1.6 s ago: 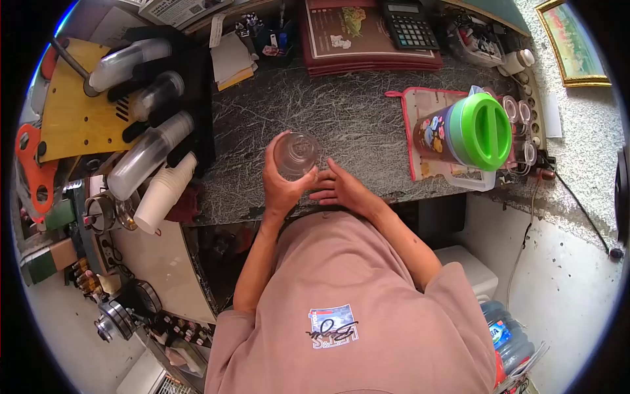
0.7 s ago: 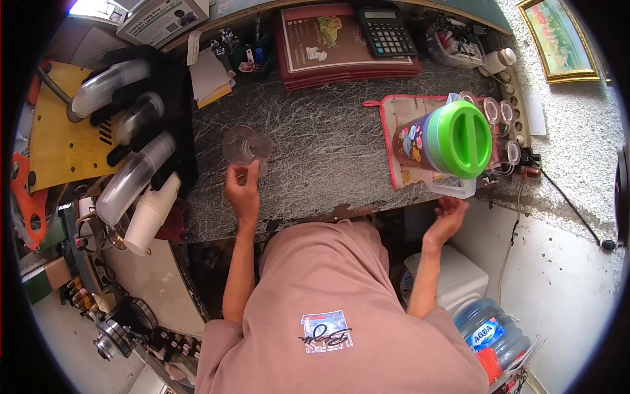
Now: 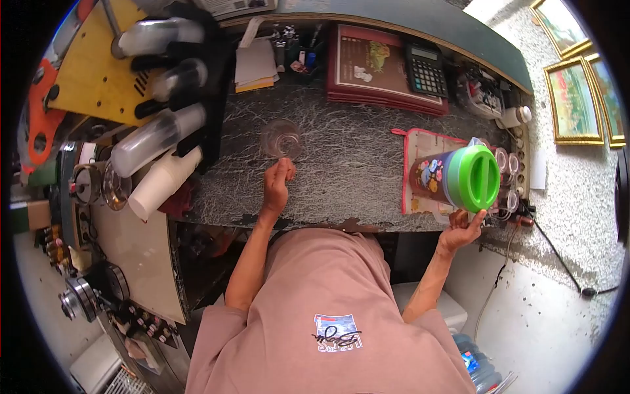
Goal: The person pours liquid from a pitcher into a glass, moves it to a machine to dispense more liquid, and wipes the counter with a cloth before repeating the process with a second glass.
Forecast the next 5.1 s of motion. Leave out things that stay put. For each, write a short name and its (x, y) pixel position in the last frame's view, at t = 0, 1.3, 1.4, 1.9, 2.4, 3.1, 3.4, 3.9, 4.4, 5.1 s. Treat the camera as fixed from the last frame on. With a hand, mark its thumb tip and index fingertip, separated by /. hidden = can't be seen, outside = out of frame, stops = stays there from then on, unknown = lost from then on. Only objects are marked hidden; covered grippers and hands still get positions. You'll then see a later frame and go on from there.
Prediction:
plastic pitcher with green lid: (456, 177) (400, 143) (396, 140) (380, 130) (364, 131) (358, 132) stops
left hand: (280, 158)/(285, 177) (286, 174)/(286, 170) (288, 175)/(286, 169) (283, 172)/(285, 164) stops
right hand: (485, 213)/(464, 216) (446, 158)/(438, 179) (443, 151)/(433, 172) (415, 134)/(412, 154) (379, 129)/(391, 150) (363, 132)/(376, 145) stops

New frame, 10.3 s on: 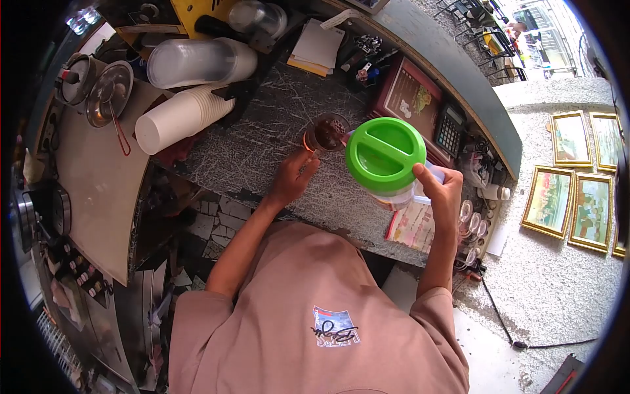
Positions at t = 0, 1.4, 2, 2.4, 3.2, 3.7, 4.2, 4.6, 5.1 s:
clear glass mug: (327, 135) (327, 135) (327, 135) (327, 135) (324, 135) (326, 136) (294, 107) (275, 86) (277, 89)
plastic pitcher with green lid: (387, 159) (401, 165) (452, 205) (448, 209) stops
right hand: (415, 166)/(414, 180) (451, 181)/(437, 198) (478, 239)/(470, 232) (472, 246)/(463, 240) (466, 250)/(463, 254) (325, 158)/(347, 133) (298, 129)/(320, 103) (282, 111)/(304, 87) (376, 211)/(376, 209)

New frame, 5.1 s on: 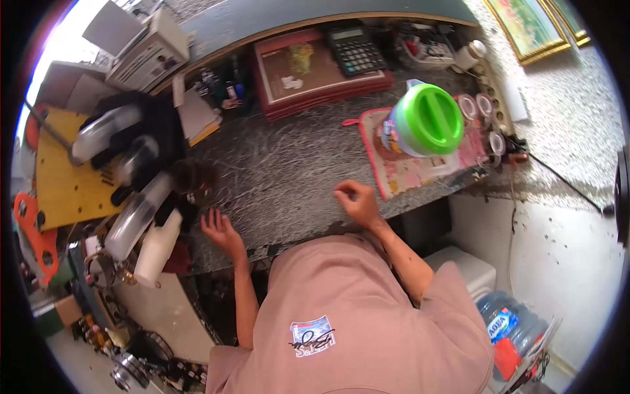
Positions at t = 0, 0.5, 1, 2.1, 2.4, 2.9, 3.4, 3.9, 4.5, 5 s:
plastic pitcher with green lid: (420, 123) (420, 123) (420, 123) (420, 123) (420, 123) (417, 120) (388, 131) (345, 146) (328, 152) (321, 155)
clear glass mug: (491, 146) (494, 145) (491, 176) (267, 184) stops
left hand: (222, 217)/(204, 213) (249, 216)/(231, 205) (250, 221)/(245, 213) (284, 191)/(252, 164) (285, 187)/(256, 160) (272, 201)/(239, 187) (277, 205)/(284, 206) (278, 205)/(286, 210) (235, 214)/(266, 199) (235, 215)/(264, 201)
right hand: (338, 193)/(338, 190) (496, 148)/(514, 160) (493, 166)/(503, 172) (353, 183)/(357, 173) (457, 164)/(464, 160) (458, 135)/(444, 140) (433, 127)/(428, 147) (352, 146)/(374, 159) (323, 158)/(356, 162) (310, 162)/(345, 165)

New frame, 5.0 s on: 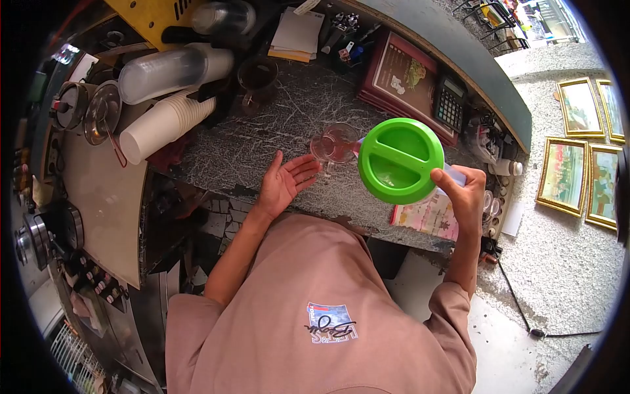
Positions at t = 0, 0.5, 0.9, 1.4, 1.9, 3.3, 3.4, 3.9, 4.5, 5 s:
plastic pitcher with green lid: (402, 162) (404, 162) (405, 162) (408, 166) (408, 167) (413, 167) stops
left hand: (277, 150)/(311, 157) (295, 157)/(318, 161) (336, 173)/(339, 173) stops

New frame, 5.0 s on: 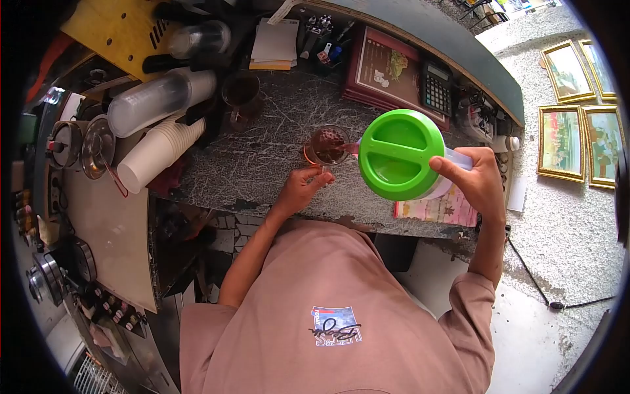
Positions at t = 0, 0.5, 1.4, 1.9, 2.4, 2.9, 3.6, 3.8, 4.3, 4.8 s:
plastic pitcher with green lid: (405, 156) (401, 157) (415, 161) (459, 165) stops
clear glass mug: (326, 147) (326, 147) (326, 147) (326, 147) (326, 147) (326, 147) (326, 152) (325, 154) (268, 182) (169, 230)
left hand: (328, 176)/(332, 178) (328, 176)/(331, 178) (329, 174)/(332, 179) (329, 176)/(331, 179) (327, 175)/(330, 179) (327, 174)/(326, 176) (320, 176)/(316, 173) (315, 177)/(312, 174) (262, 214)/(257, 210) (169, 259)/(167, 256)
right hand: (430, 162)/(437, 169) (426, 164)/(435, 170) (466, 167)/(451, 176) (491, 196)/(482, 188) (486, 199)/(476, 189) (461, 194)/(463, 197) (316, 170)/(333, 137) (313, 169)/(328, 144) (262, 198)/(270, 166) (175, 241)/(166, 210)

